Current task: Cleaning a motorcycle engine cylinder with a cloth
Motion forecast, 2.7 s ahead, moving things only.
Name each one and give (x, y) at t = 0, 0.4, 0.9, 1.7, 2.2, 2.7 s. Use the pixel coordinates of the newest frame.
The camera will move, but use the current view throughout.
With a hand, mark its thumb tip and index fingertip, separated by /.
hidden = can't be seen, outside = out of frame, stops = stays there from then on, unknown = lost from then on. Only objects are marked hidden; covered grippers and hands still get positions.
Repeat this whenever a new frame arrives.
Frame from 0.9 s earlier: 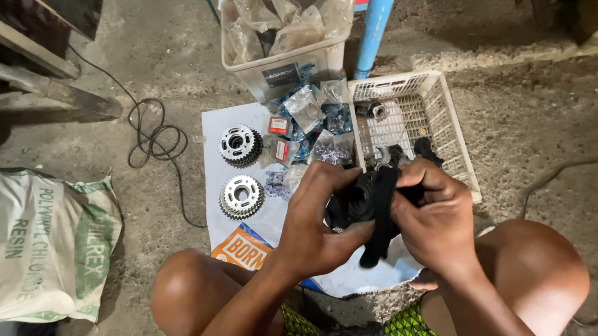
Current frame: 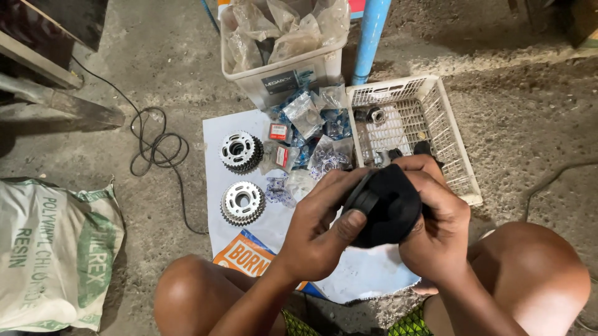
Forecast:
black cloth: (390, 210) (374, 228) (372, 212) (374, 219) (385, 233) (375, 238)
left hand: (362, 215)/(373, 175) (358, 213)/(371, 180) (337, 189)/(357, 163) (366, 222)/(373, 177) (376, 243)/(375, 174) (364, 243)/(365, 193)
right hand: (393, 204)/(383, 185) (377, 227)/(372, 198) (378, 208)/(377, 166) (383, 197)/(389, 168) (399, 208)/(378, 190) (388, 206)/(382, 187)

